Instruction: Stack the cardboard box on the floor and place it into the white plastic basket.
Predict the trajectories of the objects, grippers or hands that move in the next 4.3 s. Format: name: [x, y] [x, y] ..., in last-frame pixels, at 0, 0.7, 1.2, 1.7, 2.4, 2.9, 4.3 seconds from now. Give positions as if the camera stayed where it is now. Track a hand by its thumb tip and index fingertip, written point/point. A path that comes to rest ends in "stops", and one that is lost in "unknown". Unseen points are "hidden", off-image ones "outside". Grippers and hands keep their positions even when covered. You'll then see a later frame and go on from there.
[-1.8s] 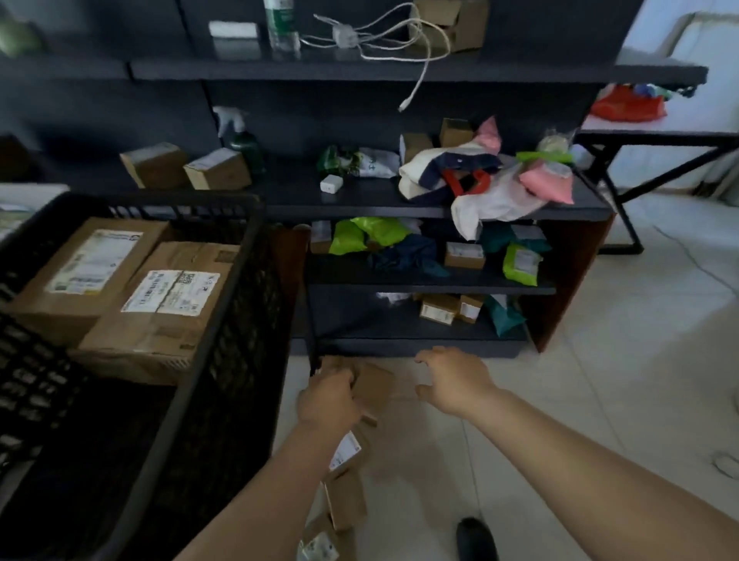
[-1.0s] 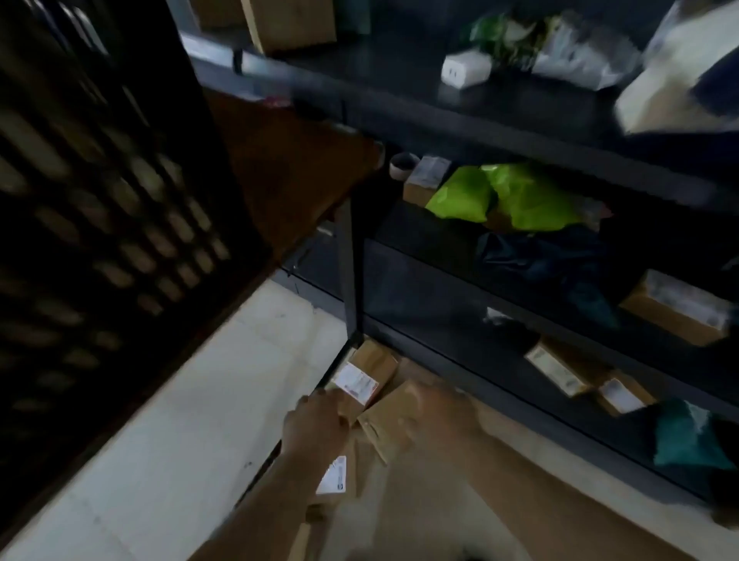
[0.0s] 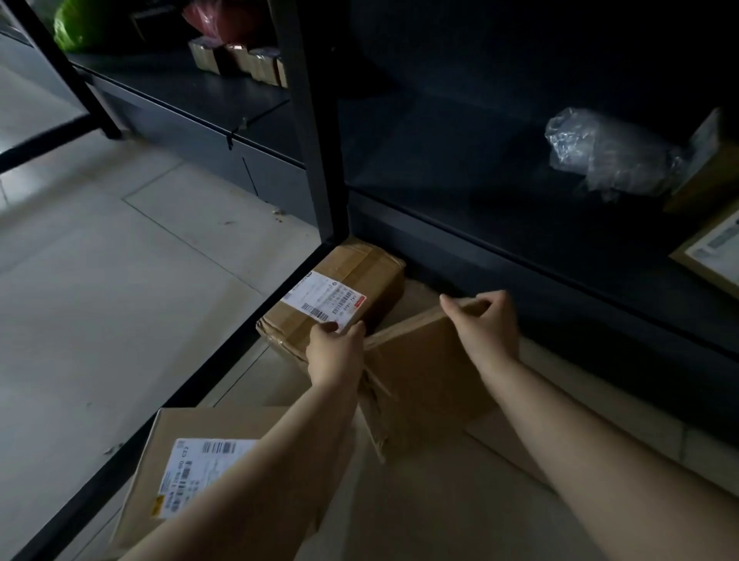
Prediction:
cardboard box with white and yellow label: [425, 379] [432, 340] [448, 390] [514, 382] [531, 389] stops
taped cardboard box with red-marked label: [333, 301] [333, 301] [333, 301] [333, 303] [380, 317] [378, 325] [373, 333]
cardboard box with large label and yellowish tape: [206, 474] [206, 474] [206, 474] [206, 474] [206, 474] [206, 474] [279, 450]
left hand: [356, 323]/[335, 321] [374, 339]/[375, 353] [390, 405]/[386, 383] [322, 352]/[305, 320] [340, 364]/[340, 343] [353, 353]/[354, 326] [284, 398]/[262, 356]
right hand: [446, 295]/[475, 297] [465, 356]/[506, 312] [480, 382]/[504, 352] [417, 397]/[405, 361] [362, 378]/[393, 333] [359, 351]/[396, 336] [337, 374]/[351, 332]

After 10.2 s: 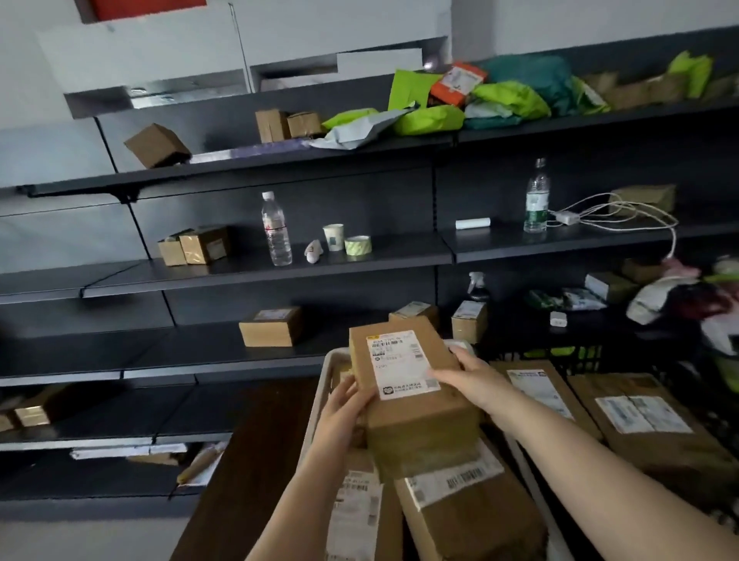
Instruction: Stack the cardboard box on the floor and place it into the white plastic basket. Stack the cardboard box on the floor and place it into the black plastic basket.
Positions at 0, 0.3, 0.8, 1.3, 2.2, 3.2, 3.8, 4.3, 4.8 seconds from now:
cardboard box with large label and yellowish tape: [411, 387] [414, 393] [386, 365] [342, 364] [529, 478] hidden hidden hidden hidden
left hand: [378, 384]/[355, 375] [391, 396]/[381, 373] [365, 349]/[353, 351] [329, 362]/[315, 350] outside outside outside outside outside
right hand: [421, 366]/[428, 347] [428, 372]/[458, 337] [400, 340]/[423, 324] [369, 372]/[389, 347] outside outside outside outside outside

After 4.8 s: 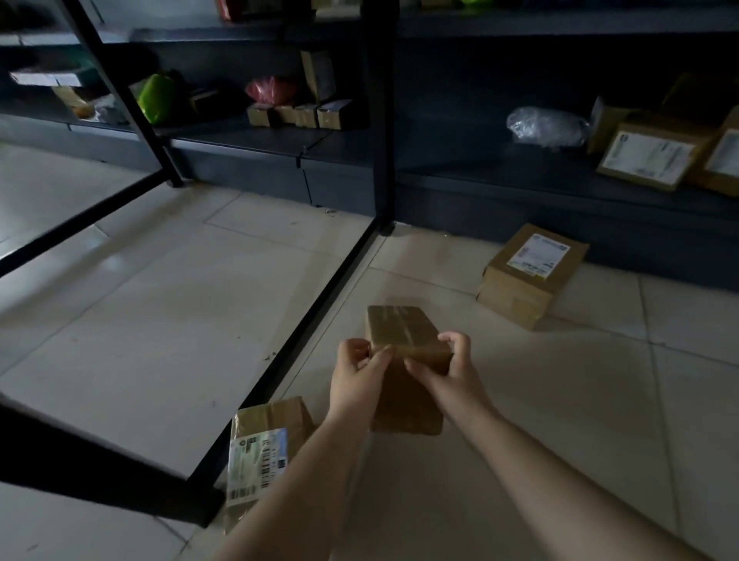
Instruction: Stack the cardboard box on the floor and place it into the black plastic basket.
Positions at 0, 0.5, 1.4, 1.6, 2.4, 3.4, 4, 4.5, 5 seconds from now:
cardboard box with torn label marked 1-B: [406, 368] [413, 372] [410, 392] [427, 385] [483, 378] [476, 372] [399, 333] [384, 371] outside
glossy taped cardboard box marked 2-1: [263, 457] [263, 457] [287, 481] [280, 482] [386, 397] [374, 406] [374, 406] [436, 274] hidden
left hand: [388, 344]/[375, 342] [404, 419]/[392, 391] [290, 415]/[269, 391] [286, 430]/[238, 435] [353, 409]/[340, 408] [452, 395]/[454, 377] [355, 343]/[368, 341] [319, 403]/[330, 414] unknown
right hand: [404, 355]/[433, 336] [420, 405]/[447, 369] [368, 466]/[356, 419] [390, 458]/[386, 413] [389, 413]/[420, 362] [474, 393]/[528, 355] [407, 339]/[443, 319] [504, 418]/[486, 428] unknown

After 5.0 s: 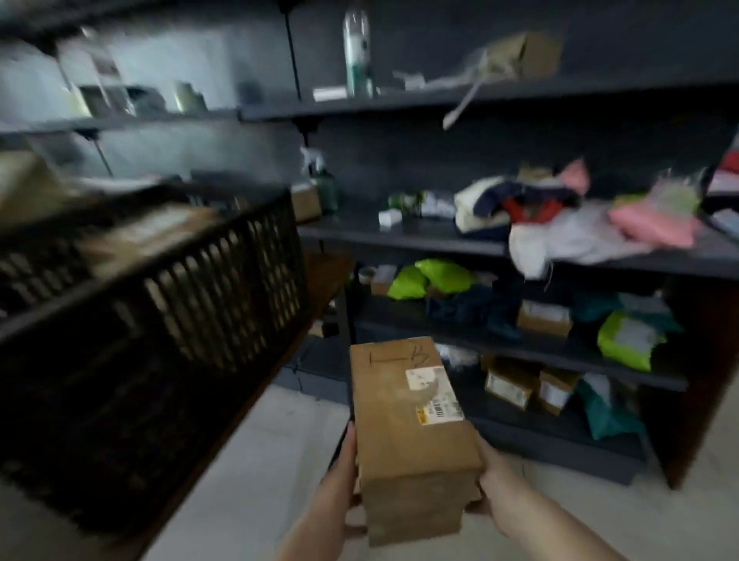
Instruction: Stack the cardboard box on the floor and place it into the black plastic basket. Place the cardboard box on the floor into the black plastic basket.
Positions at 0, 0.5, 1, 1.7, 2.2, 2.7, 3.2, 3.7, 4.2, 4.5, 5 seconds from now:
cardboard box with white and yellow label: [452, 466] [452, 466] [452, 466] [452, 466] [452, 466] [452, 466] [455, 464] [471, 361] [420, 129] outside outside
cardboard box with torn label marked 1-B: [411, 422] [257, 84] outside [14, 285] stops
glossy taped cardboard box marked 2-1: [413, 518] [242, 243] outside outside [17, 345] stops
left hand: [356, 419]/[370, 456] outside/[109, 103] outside [9, 189]/[14, 178] [397, 317]/[400, 311] [420, 393]/[423, 389] [448, 462]/[439, 459] [459, 379]/[452, 361] [387, 167]/[336, 153] [92, 36]/[21, 20] outside
right hand: [459, 416]/[435, 432] outside outside [73, 188]/[86, 192] [440, 317]/[453, 310] [463, 400]/[469, 408] [451, 469]/[470, 473] [483, 380]/[495, 368] [441, 154]/[451, 142] [211, 43]/[242, 35] outside/[56, 117]

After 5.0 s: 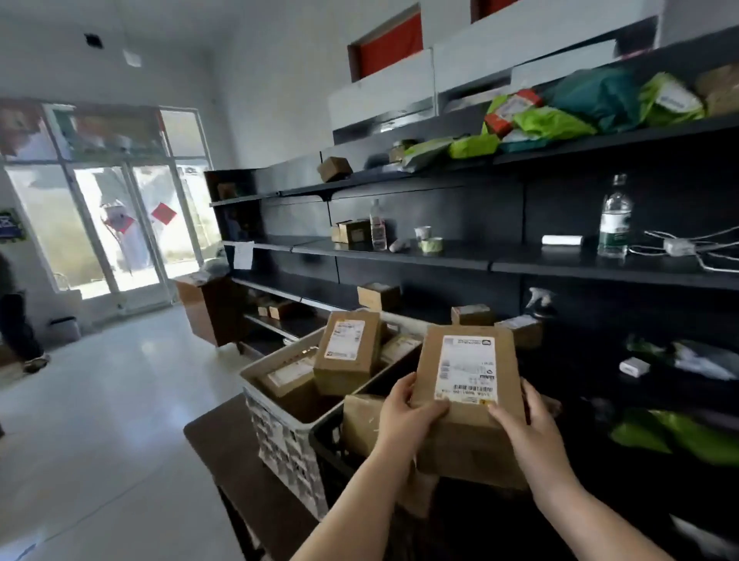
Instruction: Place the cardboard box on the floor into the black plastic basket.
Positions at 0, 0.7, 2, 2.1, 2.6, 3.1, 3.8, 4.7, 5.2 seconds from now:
cardboard box with white and yellow label: [469, 396] [487, 363] [508, 370] stops
cardboard box with torn label marked 1-B: [363, 423] [363, 423] [333, 322] [344, 326] [383, 319] [375, 318] [317, 313] stops
glossy taped cardboard box marked 2-1: [416, 495] [416, 495] [416, 495] [416, 495] [416, 495] [416, 495] [403, 446] [382, 374] [397, 424]
left hand: [450, 401]/[421, 374] [410, 375]/[413, 365] [366, 323]/[370, 300] [377, 329]/[381, 308] [434, 343]/[442, 323] [423, 353]/[427, 337] [390, 457]/[390, 407] [361, 397]/[364, 349] [383, 437]/[385, 401]
right hand: [486, 400]/[510, 374] [491, 366]/[507, 358] [358, 334]/[397, 323] [357, 343]/[405, 328] [423, 361]/[442, 340] [431, 369]/[434, 342] [387, 460]/[432, 429] [396, 375]/[426, 373] [386, 435]/[400, 428]

